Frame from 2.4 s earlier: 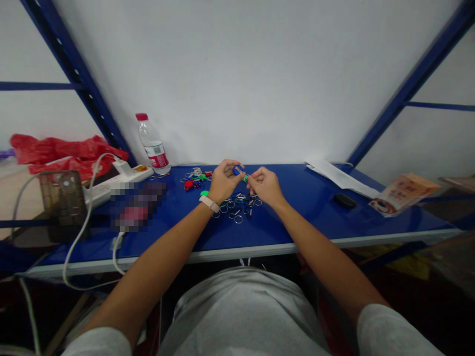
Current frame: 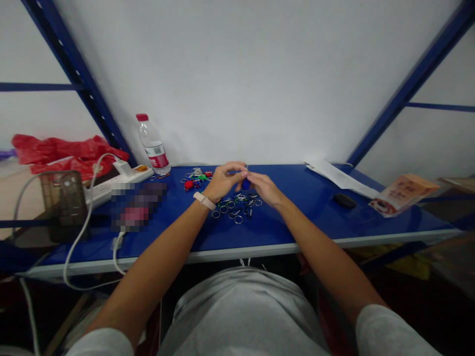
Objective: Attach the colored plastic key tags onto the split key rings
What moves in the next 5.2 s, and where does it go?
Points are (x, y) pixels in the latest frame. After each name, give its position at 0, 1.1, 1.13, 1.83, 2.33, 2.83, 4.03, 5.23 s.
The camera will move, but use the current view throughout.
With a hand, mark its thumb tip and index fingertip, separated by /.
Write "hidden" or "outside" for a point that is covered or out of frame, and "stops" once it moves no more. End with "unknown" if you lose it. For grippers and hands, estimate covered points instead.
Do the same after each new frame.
left hand: (249, 173)/(247, 174) (247, 181)/(246, 182) (247, 181)/(246, 183) (249, 184)/(247, 185) (242, 169)/(241, 178) unknown
right hand: (246, 175)/(240, 183) (248, 177)/(247, 180) (248, 177)/(246, 180) (250, 176)/(248, 180) (246, 183)/(244, 181) (241, 201)/(241, 198) (238, 195)/(239, 195) (248, 192)/(247, 194)

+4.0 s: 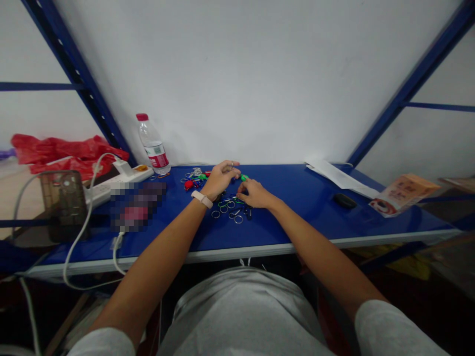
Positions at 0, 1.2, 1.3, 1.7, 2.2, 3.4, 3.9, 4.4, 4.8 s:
metal split key ring: hidden (251, 189) (252, 188) (255, 188) (253, 188) (248, 184) (249, 180) stops
left hand: (239, 172)/(240, 166) (237, 182)/(241, 175) (237, 185)/(242, 178) (234, 189)/(242, 182) (235, 187)/(243, 178) (246, 181)/(247, 182) (245, 186)/(248, 179) (246, 180)/(246, 180) (246, 182)/(250, 176)
right hand: (238, 194)/(239, 195) (248, 192)/(247, 194) (252, 190)/(250, 192) (255, 188)/(255, 191) (254, 191)/(253, 193) (251, 185)/(251, 187) (249, 180)/(252, 183) stops

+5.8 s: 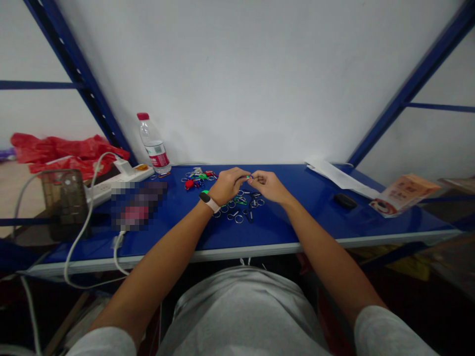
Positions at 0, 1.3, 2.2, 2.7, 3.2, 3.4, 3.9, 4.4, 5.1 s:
small metal key ring clip: hidden hidden (249, 180) (247, 179) (245, 179) (245, 180) (246, 178) (243, 172) (243, 172)
left hand: (247, 178)/(252, 177) (232, 184)/(232, 180) (237, 191)/(243, 184) (246, 181)/(247, 183) (246, 180)/(247, 180) (244, 179)/(247, 180) (245, 178)/(247, 178) (245, 171)/(244, 175) (247, 169)/(245, 177)
right hand: (247, 181)/(250, 184) (245, 193)/(244, 196) (249, 178)/(250, 182) (247, 178)/(249, 182) (244, 179)/(247, 187) (244, 181)/(247, 186) (246, 178)/(249, 182) (242, 190)/(244, 191) (243, 194)/(243, 197)

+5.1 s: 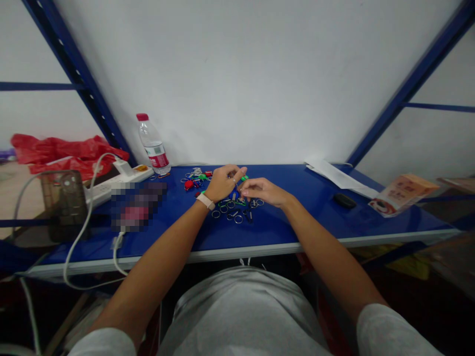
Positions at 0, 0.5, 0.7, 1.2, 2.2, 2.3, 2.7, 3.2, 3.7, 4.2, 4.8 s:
blue plastic key tag: (242, 192) (241, 184) (247, 175) (244, 178) (243, 180) (243, 180) (244, 180) (243, 177) (241, 179) (233, 173) (231, 175)
left hand: (246, 169)/(245, 178) (241, 167)/(239, 175) (242, 169)/(240, 176) (248, 186)/(251, 173) (248, 187)/(248, 178) (248, 186)/(248, 179) (250, 187)/(248, 179) (248, 184)/(245, 174) (247, 185)/(246, 181) (237, 176)/(237, 173) (236, 177)/(238, 175)
right hand: (242, 194)/(242, 197) (244, 184)/(246, 189) (251, 173)/(252, 178) (248, 177)/(250, 183) (247, 179)/(248, 187) (246, 179)/(247, 187) (247, 179)/(250, 189) (250, 175)/(250, 184) (247, 179)/(246, 186) (243, 189)/(240, 186) (240, 194)/(241, 191)

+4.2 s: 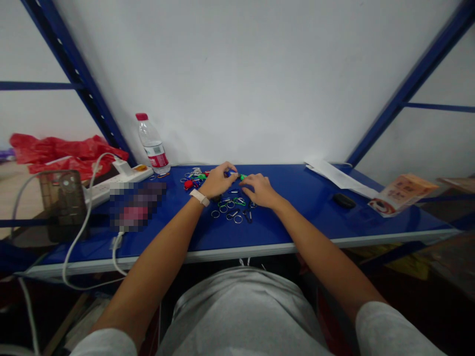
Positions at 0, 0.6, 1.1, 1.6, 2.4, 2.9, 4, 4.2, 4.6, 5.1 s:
blue plastic key tag: (232, 173) (230, 175) (230, 174) (230, 175) (231, 176) (235, 177) (235, 179) (235, 179) (237, 185) (237, 185)
small metal key ring clip: hidden (243, 191) (247, 178) (251, 175) (255, 177) (252, 176) (243, 181) stops
left hand: (237, 176)/(237, 173) (236, 177)/(237, 175) (235, 175)/(236, 173) (237, 175)/(237, 173) (238, 176)/(238, 175) (241, 180)/(243, 177) (243, 181)/(243, 183) (244, 182)/(244, 181) (240, 190)/(239, 183) (239, 190)/(241, 184)
right hand: (243, 188)/(239, 186) (239, 194)/(241, 191) (249, 179)/(251, 178) (253, 172)/(255, 169) (252, 173)/(254, 169) (249, 177)/(251, 178) (245, 177)/(244, 190) (245, 178)/(247, 190) (247, 181)/(248, 187) (247, 182)/(247, 186)

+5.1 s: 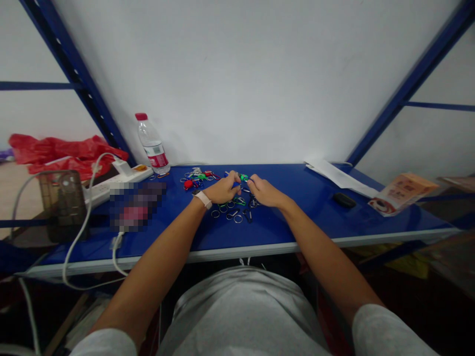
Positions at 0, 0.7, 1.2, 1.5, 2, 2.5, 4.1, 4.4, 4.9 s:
left hand: (239, 189)/(241, 184) (242, 188)/(244, 184) (240, 185)/(241, 180) (240, 186)/(242, 180) (244, 185)/(244, 183) (239, 172)/(239, 175) (202, 162)/(202, 159) (203, 168)/(199, 162) (203, 172)/(205, 162)
right hand: (247, 182)/(247, 186) (246, 182)/(248, 185) (245, 181)/(247, 185) (247, 179)/(248, 183) (254, 172)/(252, 178) (249, 184)/(251, 187) stops

